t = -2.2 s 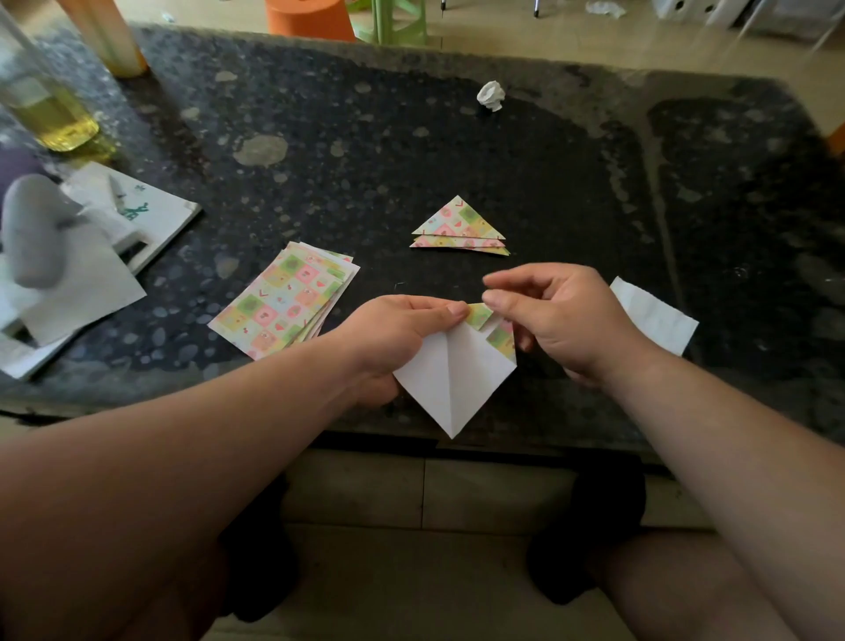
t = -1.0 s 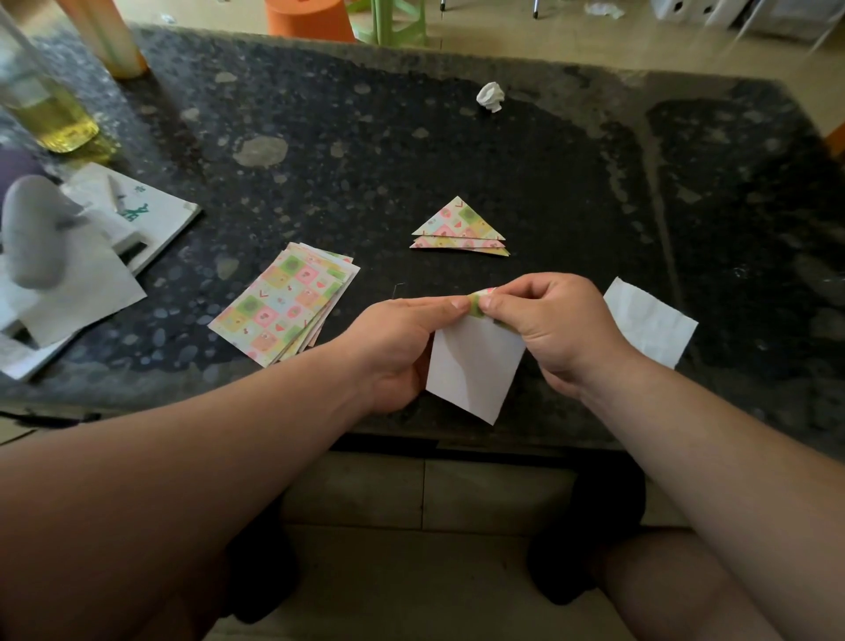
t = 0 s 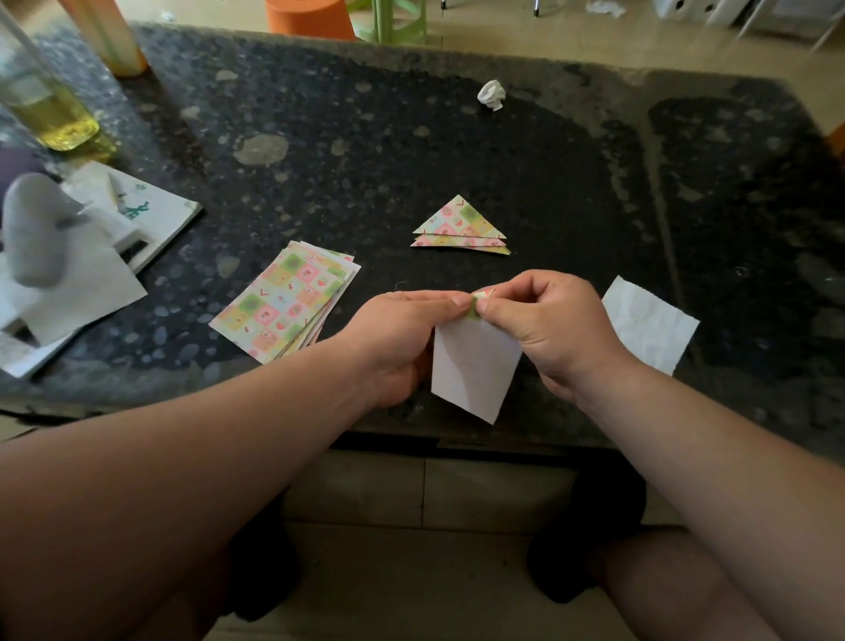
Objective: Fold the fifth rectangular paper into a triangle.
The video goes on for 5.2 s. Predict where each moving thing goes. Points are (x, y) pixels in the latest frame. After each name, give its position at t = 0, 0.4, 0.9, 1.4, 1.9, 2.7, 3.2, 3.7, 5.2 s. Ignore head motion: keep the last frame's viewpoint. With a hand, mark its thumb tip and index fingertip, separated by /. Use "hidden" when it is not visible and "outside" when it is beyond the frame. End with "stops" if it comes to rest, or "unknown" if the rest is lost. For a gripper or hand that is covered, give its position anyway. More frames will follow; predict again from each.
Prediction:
pink and green patterned paper: (475, 359) (469, 358) (445, 345) (453, 348) (464, 347) (486, 329) (486, 323) (484, 340) (491, 353)
left hand: (471, 300)/(475, 304) (469, 295)/(476, 304) (440, 291)/(436, 291) (457, 292)/(462, 293) (456, 299)/(456, 303) (459, 301)/(463, 301) (447, 305)/(450, 308) (452, 315)/(459, 307) (457, 328)/(457, 315)
right hand: (471, 295)/(485, 299) (469, 285)/(470, 292) (572, 236)/(575, 246) (462, 307)/(466, 289) (479, 303)/(480, 295) (490, 300)/(489, 297) (491, 300)/(487, 296) (467, 304)/(471, 289) (467, 312)/(469, 306)

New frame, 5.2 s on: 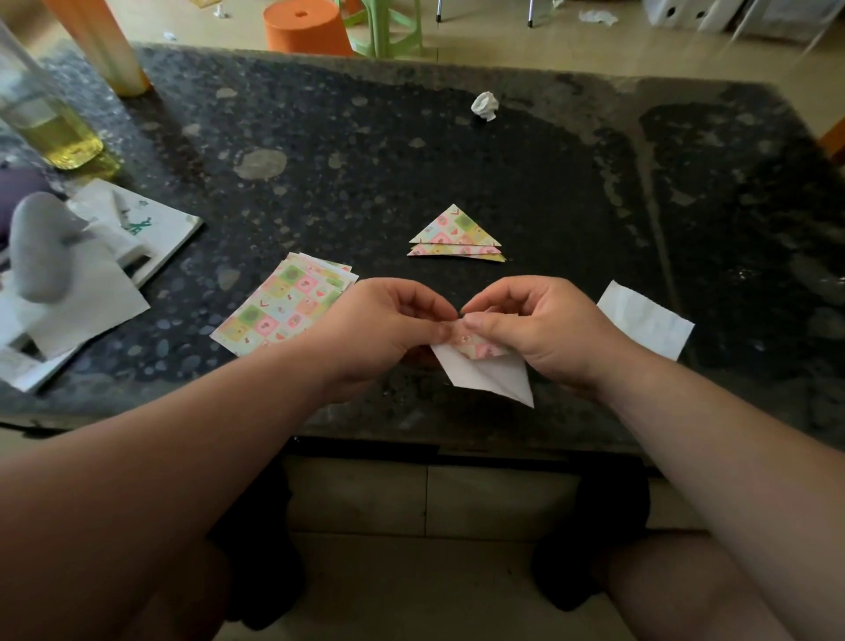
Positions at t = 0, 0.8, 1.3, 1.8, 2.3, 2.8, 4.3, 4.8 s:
pink and green patterned paper: (486, 359) (500, 349) (490, 362) (482, 363) (476, 352) (472, 334) (478, 354) (477, 357)
left hand: (452, 335)/(452, 322) (452, 332)/(458, 327) (452, 329)/(451, 326) (470, 304)/(464, 314) (465, 291)/(472, 306) (462, 284)/(469, 302) (461, 362)/(478, 338) (472, 345)/(483, 306)
right hand: (462, 320)/(463, 314) (471, 344)/(476, 320) (492, 290)/(475, 326) (465, 323)/(465, 332) (476, 320)/(483, 340) (487, 311)/(497, 337) (492, 364)/(501, 388) (489, 357)/(476, 314)

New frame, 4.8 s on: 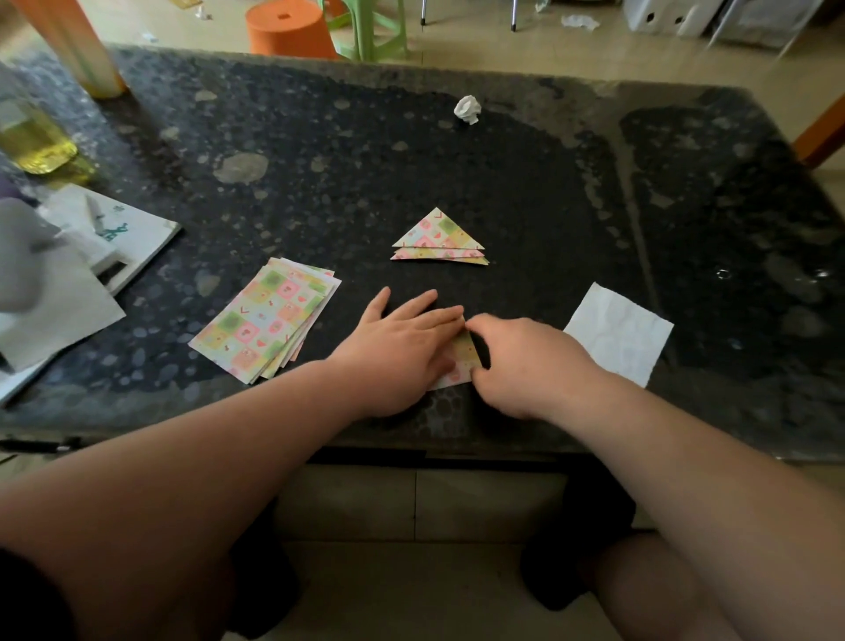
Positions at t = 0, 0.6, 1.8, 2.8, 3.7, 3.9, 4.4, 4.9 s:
pink and green patterned paper: (461, 361) (451, 363) (463, 360) (447, 364) (448, 365) (457, 361) (458, 357) (454, 381)
left hand: (455, 349)/(466, 309) (435, 357)/(461, 303) (455, 355)/(459, 311) (407, 394)/(432, 350) (416, 361)/(388, 377) (448, 360)/(426, 360) (457, 370)/(418, 372) (494, 367)/(474, 282)
right hand: (472, 361)/(459, 317) (467, 376)/(453, 306) (508, 392)/(502, 401) (478, 377)/(456, 302) (478, 372)/(452, 302) (467, 350)/(471, 322) (482, 368)/(515, 369) (481, 368)/(505, 367)

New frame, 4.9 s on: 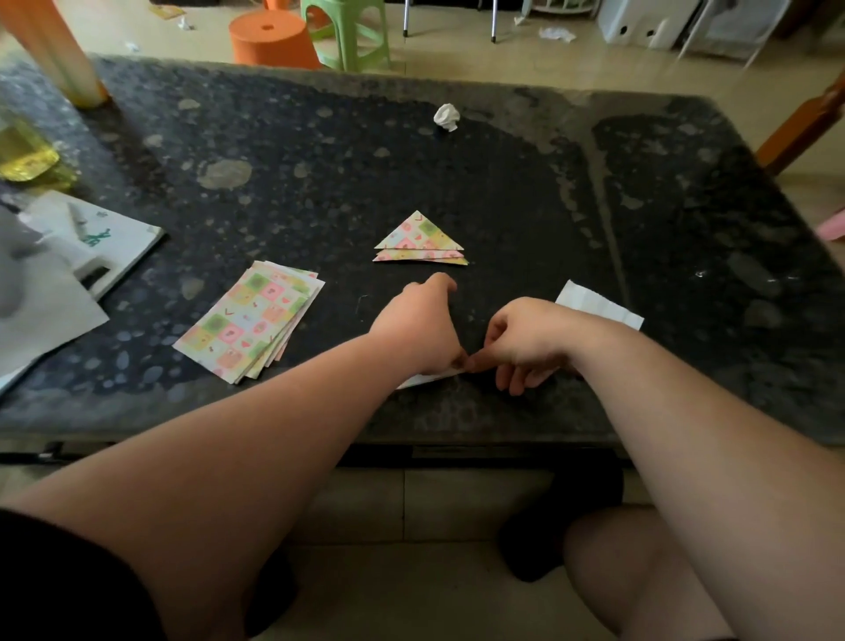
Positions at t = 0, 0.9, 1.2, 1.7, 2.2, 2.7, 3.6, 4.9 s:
pink and green patterned paper: (436, 377) (443, 356) (452, 361) (457, 342) (461, 328) (406, 286) (437, 299) (450, 288)
left hand: (473, 362)/(454, 281) (449, 326)/(422, 314) (434, 345)/(428, 338) (469, 310)/(469, 316) (452, 270)/(431, 289) (383, 229)/(369, 250) (438, 256)/(444, 268) (425, 305)/(415, 281)
right hand: (461, 363)/(485, 361) (464, 354)/(478, 346) (462, 358)/(473, 354) (466, 324)/(467, 328) (454, 292)/(445, 297) (496, 300)/(493, 308) (434, 276)/(425, 284) (464, 264)/(476, 249)

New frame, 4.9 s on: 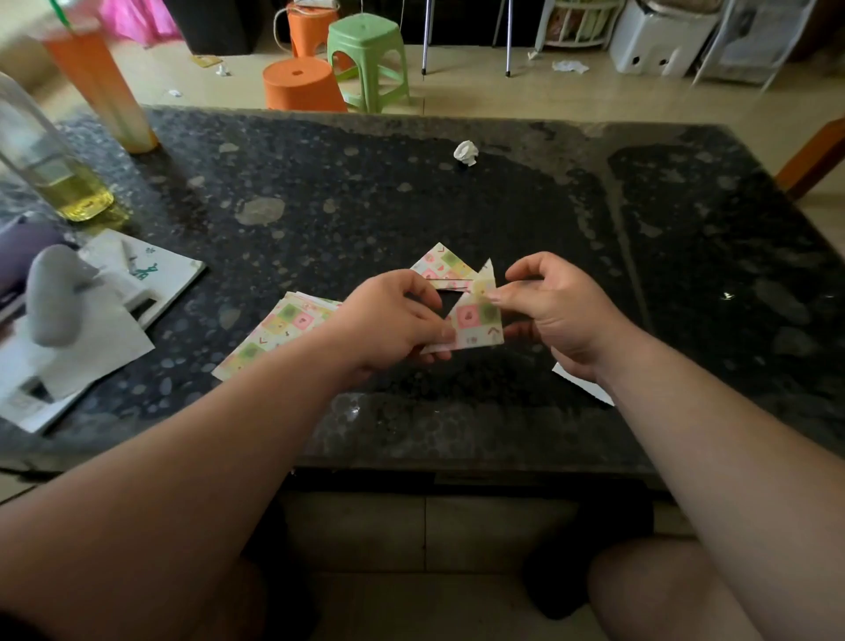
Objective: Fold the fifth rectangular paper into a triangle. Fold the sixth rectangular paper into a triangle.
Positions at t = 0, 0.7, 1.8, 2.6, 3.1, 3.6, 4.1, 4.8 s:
pink and green patterned paper: (474, 319) (454, 353) (452, 338) (419, 266) (439, 266) (436, 267) stops
pink and green patterned paper: (275, 330) (275, 330) (275, 330) (275, 330) (275, 330) (275, 330) (275, 330) (169, 328)
left hand: (450, 335)/(440, 313) (446, 343)/(442, 348) (424, 354)/(422, 358) (448, 292)/(442, 297) (338, 236)/(340, 240) (344, 253)/(344, 264) (302, 325)/(273, 295) (298, 341)/(270, 296)
right hand: (487, 296)/(499, 282) (461, 322)/(467, 330) (459, 336)/(466, 344) (441, 303)/(430, 311) (477, 272)/(468, 277) (481, 259)/(475, 258) (391, 300)/(397, 308) (308, 337)/(325, 314)

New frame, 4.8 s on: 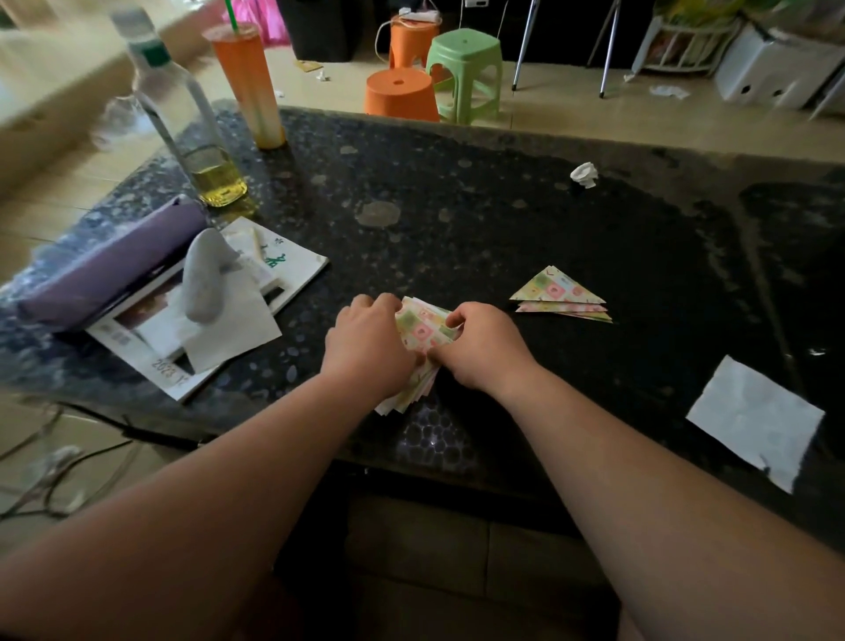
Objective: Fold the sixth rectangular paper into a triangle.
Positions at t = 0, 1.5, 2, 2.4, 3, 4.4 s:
pink and green patterned paper: (419, 336) (436, 331) (555, 331) (790, 409) (676, 352) (633, 364)
left hand: (421, 348)/(396, 299) (434, 331)/(415, 342) (487, 337)/(498, 306) (566, 365)/(536, 310) (572, 419)/(581, 425) (565, 425)/(565, 399)
right hand: (431, 345)/(447, 324) (462, 313)/(460, 324) (539, 331)/(534, 313) (676, 388)/(679, 373) (624, 437)/(600, 438) (593, 401)/(605, 391)

